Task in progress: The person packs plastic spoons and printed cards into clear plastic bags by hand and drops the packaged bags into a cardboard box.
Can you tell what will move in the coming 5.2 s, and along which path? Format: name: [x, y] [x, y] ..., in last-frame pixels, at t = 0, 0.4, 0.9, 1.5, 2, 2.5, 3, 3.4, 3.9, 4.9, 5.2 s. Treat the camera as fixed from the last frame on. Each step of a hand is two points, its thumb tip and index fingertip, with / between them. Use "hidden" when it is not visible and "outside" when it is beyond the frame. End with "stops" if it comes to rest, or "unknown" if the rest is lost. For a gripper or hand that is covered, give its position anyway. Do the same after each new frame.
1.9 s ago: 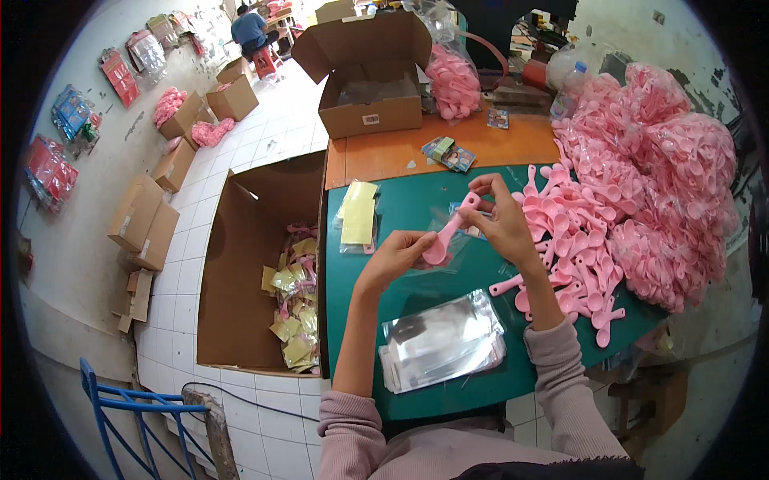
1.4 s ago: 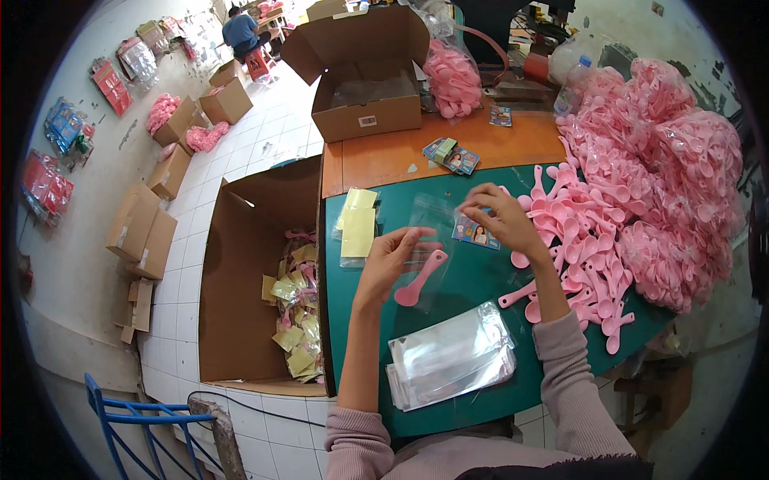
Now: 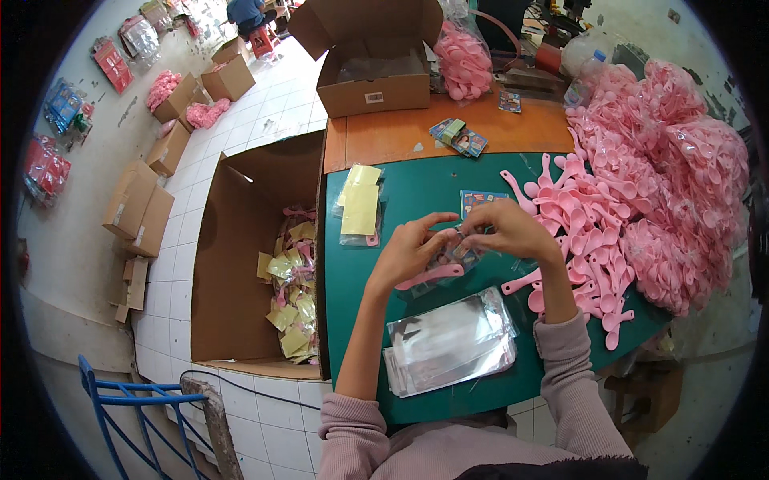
pink plastic spoon: [430, 276] [445, 260] [448, 250] hidden hidden hidden hidden hidden [431, 245] [438, 256] [438, 260]
clear plastic bag: [442, 262] [457, 254] [456, 238] [432, 242] [429, 231] [426, 232] [426, 232] [429, 232] [425, 232] [424, 237] [424, 239]
printed card with yellow back: [455, 248] [458, 239] [445, 232] [422, 215] [427, 220] [426, 220] [425, 219] [429, 220] [424, 218] [422, 230] [423, 232]
left hand: [448, 232]/[450, 217] [449, 241]/[432, 226] [427, 257]/[429, 229] [426, 267]/[415, 239] [418, 260]/[408, 238] [413, 260]/[406, 237] [408, 263]/[407, 246] [417, 267]/[406, 246] [409, 265]/[412, 258] [414, 266]/[408, 268] [411, 263]/[407, 259]
right hand: [468, 246]/[464, 234] [468, 240]/[463, 231] [469, 233]/[471, 222] [438, 234]/[430, 214] [427, 276]/[419, 265] [436, 259]/[432, 250] [436, 277]/[435, 268] [431, 285]/[431, 277] [469, 270]/[461, 226] [446, 250]/[449, 253] [447, 250]/[450, 247]

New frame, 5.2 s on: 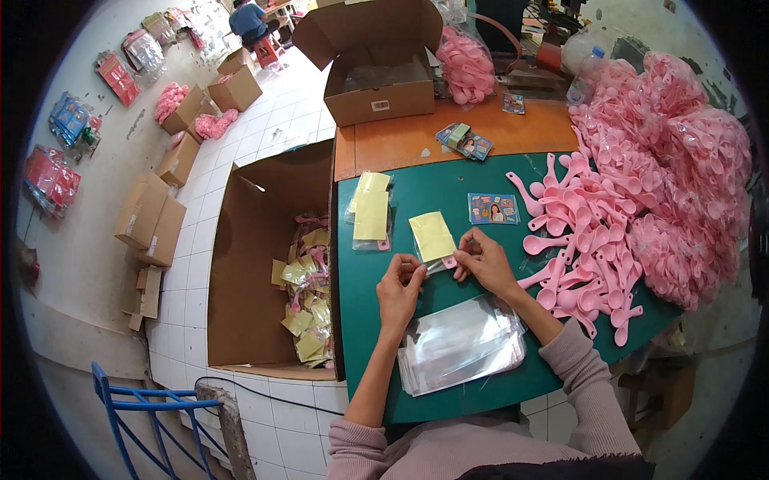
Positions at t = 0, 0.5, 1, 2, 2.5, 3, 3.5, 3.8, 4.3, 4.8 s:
pink plastic spoon: [448, 262] [407, 230] [391, 252] hidden hidden hidden hidden hidden hidden hidden
clear plastic bag: [434, 242] [391, 207] [399, 225] hidden hidden hidden hidden hidden hidden hidden
printed card with yellow back: [433, 235] [390, 200] [402, 219] hidden hidden hidden hidden hidden hidden hidden
left hand: [422, 266]/[418, 262] [398, 229]/[385, 204] [384, 227]/[354, 189] outside outside outside outside/[463, 479] [415, 457]/[427, 444] outside/[414, 478] outside
right hand: [457, 252]/[459, 249] [461, 253]/[452, 242] [451, 258]/[445, 255] outside outside outside [456, 438]/[447, 440] [480, 465]/[455, 460] outside outside

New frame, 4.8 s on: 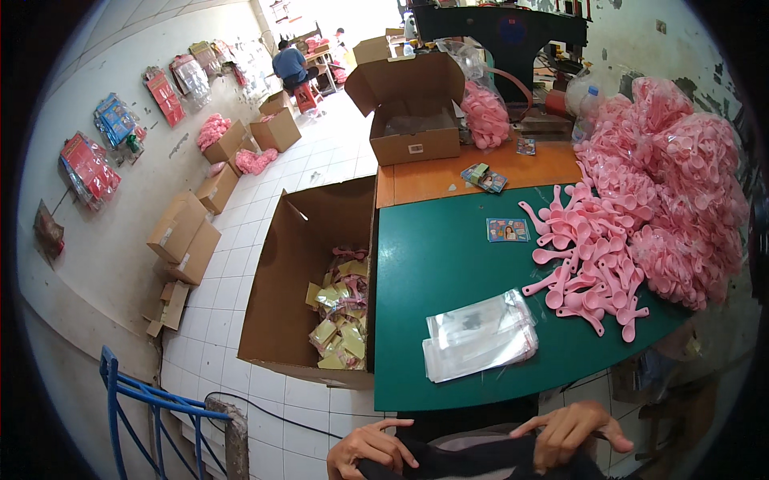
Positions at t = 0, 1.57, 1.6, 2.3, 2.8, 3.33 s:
left hand: outside/[400, 474] [380, 466]/[432, 465] [369, 462]/[426, 465] [403, 440]/[427, 422] [301, 470]/[297, 428] [281, 453]/[302, 430]
right hand: [628, 451]/[572, 464] [518, 445]/[499, 443] [514, 443]/[497, 441] [466, 446]/[462, 424] [418, 479]/[399, 470] [470, 441]/[450, 438]

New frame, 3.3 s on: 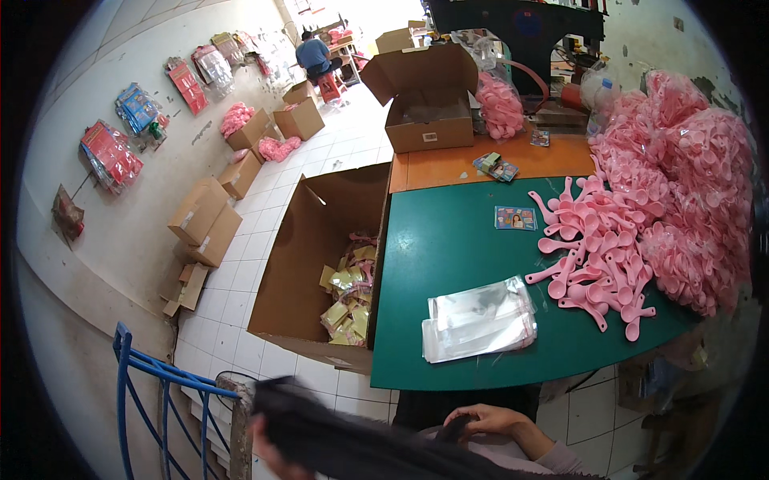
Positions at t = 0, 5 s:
left hand: [273, 419]/[296, 399] [494, 365]/[528, 330]
right hand: [464, 430]/[445, 425] [590, 269]/[561, 244]

